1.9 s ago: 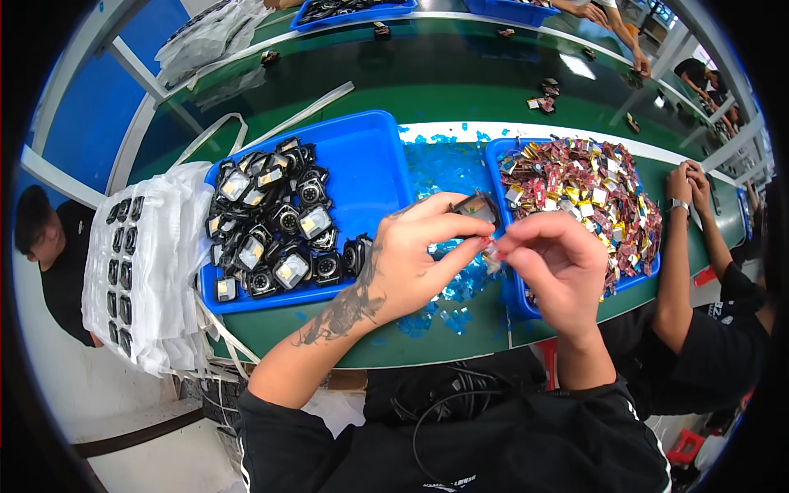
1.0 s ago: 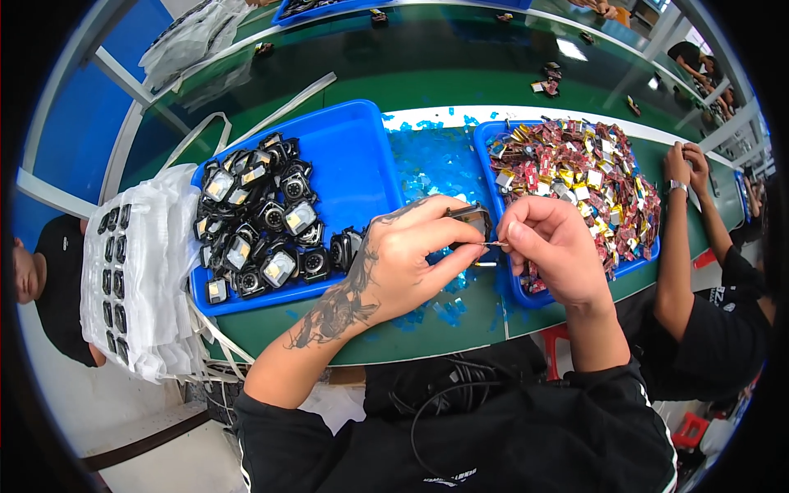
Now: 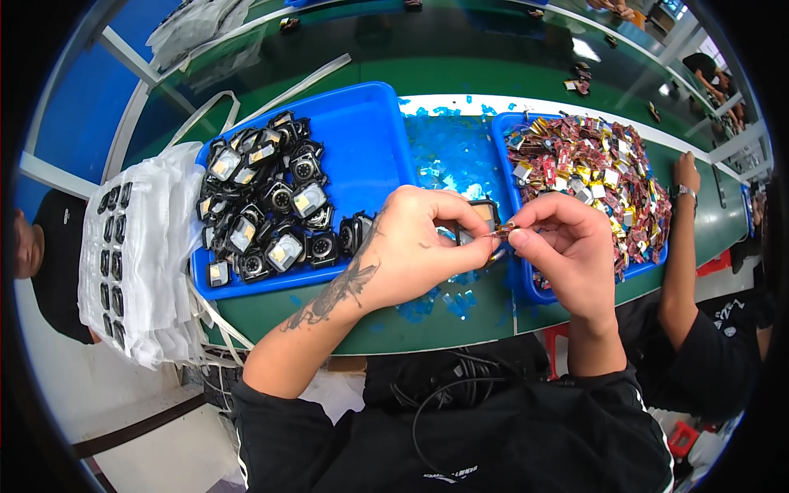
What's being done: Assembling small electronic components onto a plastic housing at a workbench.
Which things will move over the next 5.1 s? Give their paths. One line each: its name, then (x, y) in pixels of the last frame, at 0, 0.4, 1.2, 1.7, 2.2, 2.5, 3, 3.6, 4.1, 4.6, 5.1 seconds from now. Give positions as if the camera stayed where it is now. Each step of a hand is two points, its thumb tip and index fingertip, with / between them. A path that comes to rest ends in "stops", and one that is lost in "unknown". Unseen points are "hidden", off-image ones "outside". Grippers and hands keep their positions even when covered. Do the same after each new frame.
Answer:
black plastic watch housing: (481, 222) (488, 210) (478, 198) (470, 72) (511, 60) stops
red circuit board with battery: (501, 232) (498, 218) (492, 208) (474, 84) (529, 63) stops
black plastic watch housing: hidden hidden hidden hidden (404, 149) (429, 154) (427, 163) (478, 230) (450, 186) (460, 193) (439, 183)
red circuit board with battery: hidden hidden hidden hidden hidden hidden (609, 138) (488, 194) (499, 215) (504, 228) (482, 207)
left hand: (487, 246)/(482, 241) (490, 234)/(503, 190) (477, 220)/(481, 155) (316, 201)/(299, 178) (415, 141)/(418, 123) (431, 141)/(436, 141) (445, 181)/(451, 134) (475, 225)/(486, 222) (487, 235)/(482, 220) (488, 238)/(486, 225) (479, 213)/(485, 196)
right hand: (512, 239)/(515, 223) (504, 223)/(519, 202) (488, 218)/(497, 172) (474, 79)/(479, 67) (430, 180)/(435, 173) (584, 119)/(585, 113) (622, 135)/(613, 131) (504, 192)/(498, 195) (517, 203)/(516, 201) (501, 204)/(497, 217) (499, 205)/(494, 189)

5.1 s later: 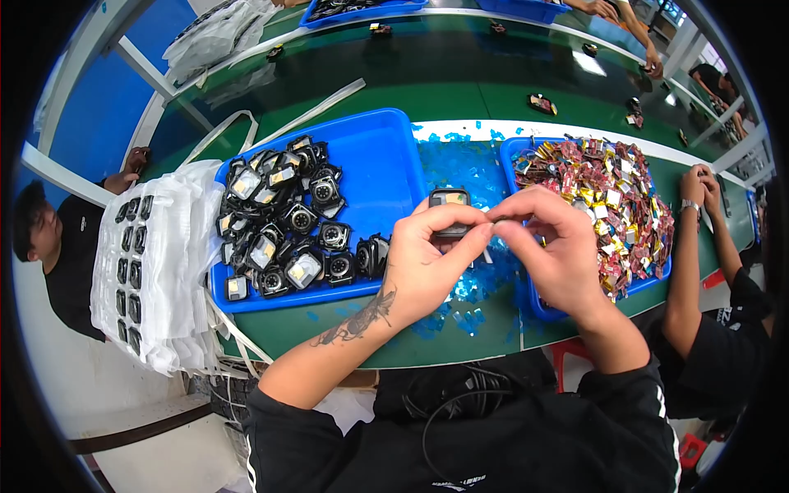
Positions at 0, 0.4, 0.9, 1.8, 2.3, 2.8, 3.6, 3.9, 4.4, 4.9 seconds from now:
black plastic watch housing: (450, 207) (483, 213) (506, 203) (512, 218) (511, 233) (495, 207) (489, 240) (500, 225) (498, 223) (507, 236)
red circuit board with battery: (489, 229) (497, 231) (503, 225) (502, 262) (498, 275) (516, 241) (512, 256) (506, 250) stops
left hand: (487, 235)/(492, 219) (478, 234)/(475, 174) (491, 234)/(500, 188) (494, 248)/(503, 199) (489, 255)/(501, 207) (478, 240)/(505, 217) (495, 263)/(498, 254) (500, 265)/(511, 223) stops
right hand: (505, 228)/(501, 212) (505, 233)/(494, 211) (508, 223)/(511, 216) (511, 236)/(523, 229) (509, 244)/(541, 175) (533, 249)/(535, 231) (523, 258)/(524, 245) (522, 249)/(538, 225) (512, 246)/(534, 223) (511, 252)/(522, 210)

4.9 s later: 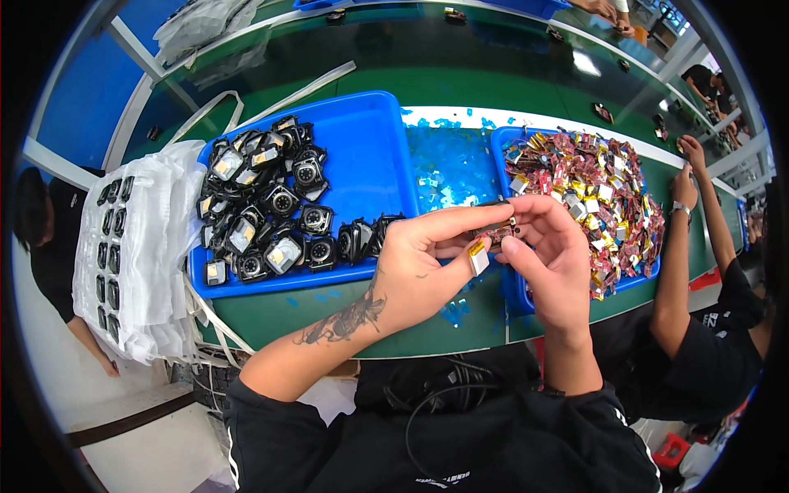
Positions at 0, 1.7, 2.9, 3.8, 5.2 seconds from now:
black plastic watch housing: (496, 224) (529, 90) stops
red circuit board with battery: (496, 235) (522, 91) stops
black plastic watch housing: hidden (428, 209) (458, 195) (459, 218) (458, 225)
red circuit board with battery: hidden hidden (577, 232) (500, 253) (496, 240)
left hand: (484, 250)/(499, 210) (429, 176)/(437, 174) (478, 241)/(497, 205) (492, 239)/(494, 233) (489, 252)/(489, 252)
right hand: (500, 241)/(512, 198) (434, 184)/(435, 158) (612, 198)/(602, 179) (511, 245)/(520, 199) (501, 239)/(488, 194)

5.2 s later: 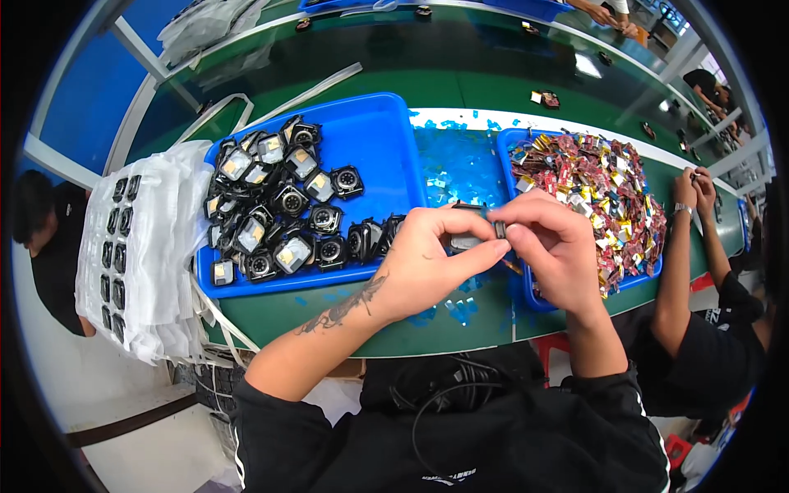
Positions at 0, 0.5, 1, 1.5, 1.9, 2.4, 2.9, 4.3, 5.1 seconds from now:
black plastic watch housing: (466, 226) (470, 210) (476, 211) (447, 200) (477, 226) (461, 205) (492, 211) (502, 201) (506, 217)
red circuit board with battery: (503, 240) (515, 239) (533, 218) (534, 242) (543, 232) (496, 257) (498, 229) (518, 238) (520, 236)
left hand: (497, 252)/(497, 252) (486, 237)/(492, 233) (474, 227)/(477, 173) (465, 214)/(456, 176) (471, 213)/(480, 198) (458, 196)/(473, 180) (483, 224)/(497, 187) (474, 221)/(479, 164) (493, 246)/(506, 216)
right hand: (508, 239)/(496, 195) (527, 248)/(535, 240) (529, 230)/(533, 227) (555, 213)/(547, 212) (553, 219)/(544, 216) (502, 248)/(509, 240) (503, 219)/(509, 208) (512, 254)/(522, 227) (505, 242)/(521, 215)

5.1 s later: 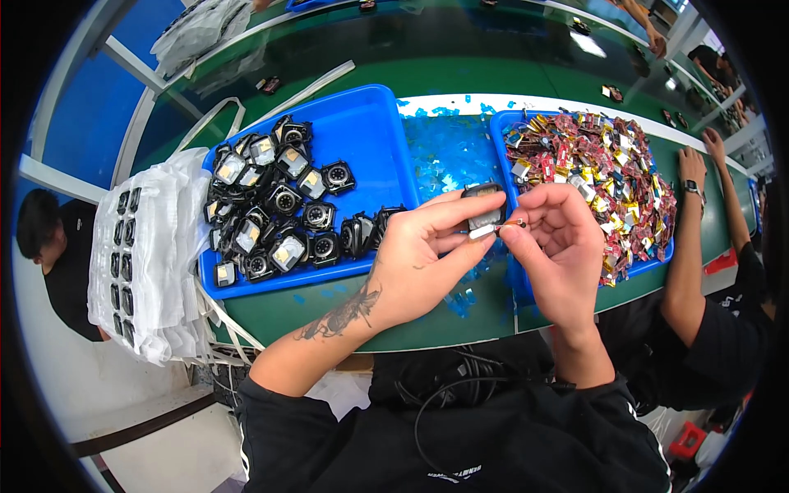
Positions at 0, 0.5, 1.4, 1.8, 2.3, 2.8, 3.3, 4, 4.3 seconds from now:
black plastic watch housing: (483, 206) (488, 206) (481, 80) (492, 71) stops
red circuit board with battery: (499, 227) (485, 218) (470, 79) (483, 67) stops
black plastic watch housing: hidden hidden (359, 159) (411, 149) (422, 165) (425, 167) (453, 167) (448, 181) (465, 193)
red circuit board with battery: hidden hidden hidden hidden hidden (576, 175) (509, 228) (478, 203) (490, 231)
left hand: (488, 236)/(502, 203) (482, 228)/(491, 176) (354, 160)/(348, 153) (389, 141)/(415, 143) (420, 167)/(427, 134) (421, 172)/(425, 137) (488, 221)/(493, 191) (476, 215)/(473, 212) (485, 232)/(484, 228)
right hand: (501, 231)/(518, 202) (492, 224)/(515, 199) (480, 90)/(494, 76) (551, 147)/(548, 137) (621, 158)/(622, 153) (589, 177)/(584, 165) (547, 207)/(540, 199) (500, 213)/(499, 209) (496, 222)/(484, 200)

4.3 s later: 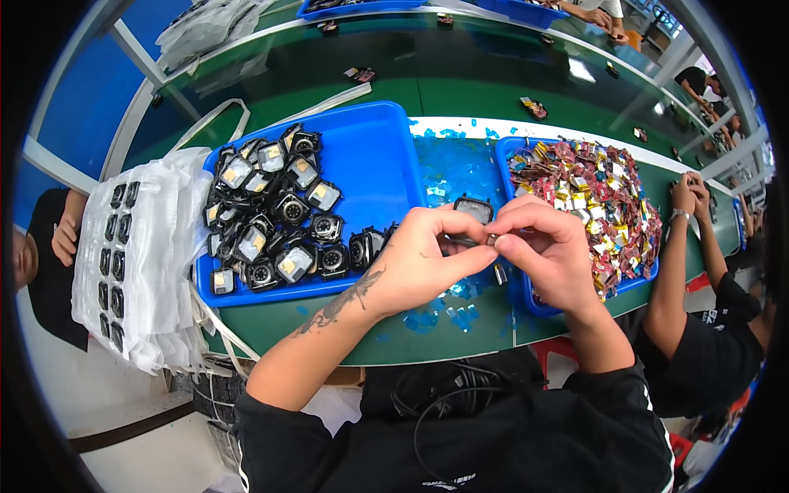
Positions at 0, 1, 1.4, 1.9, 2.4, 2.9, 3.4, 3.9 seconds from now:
black plastic watch housing: (472, 213) (485, 194) (484, 202) (490, 200) (497, 212) (494, 208) (491, 235) (488, 231)
red circuit board with battery: (494, 249) (484, 234) (488, 234) (488, 223) (485, 248) (500, 241) (514, 247) (497, 248)
left hand: (490, 250)/(488, 246) (470, 212)/(475, 173) (474, 218)/(480, 182) (481, 225)/(486, 187) (476, 233)/(487, 201) (471, 233)/(503, 206) (479, 251)/(509, 238) (483, 248)/(493, 230)
right hand: (501, 241)/(492, 220) (492, 227)/(484, 215) (503, 222)/(499, 201) (496, 219)/(501, 213) (498, 223)/(528, 217) (518, 235)/(518, 215) (522, 229)/(519, 219) (522, 237)/(518, 236)

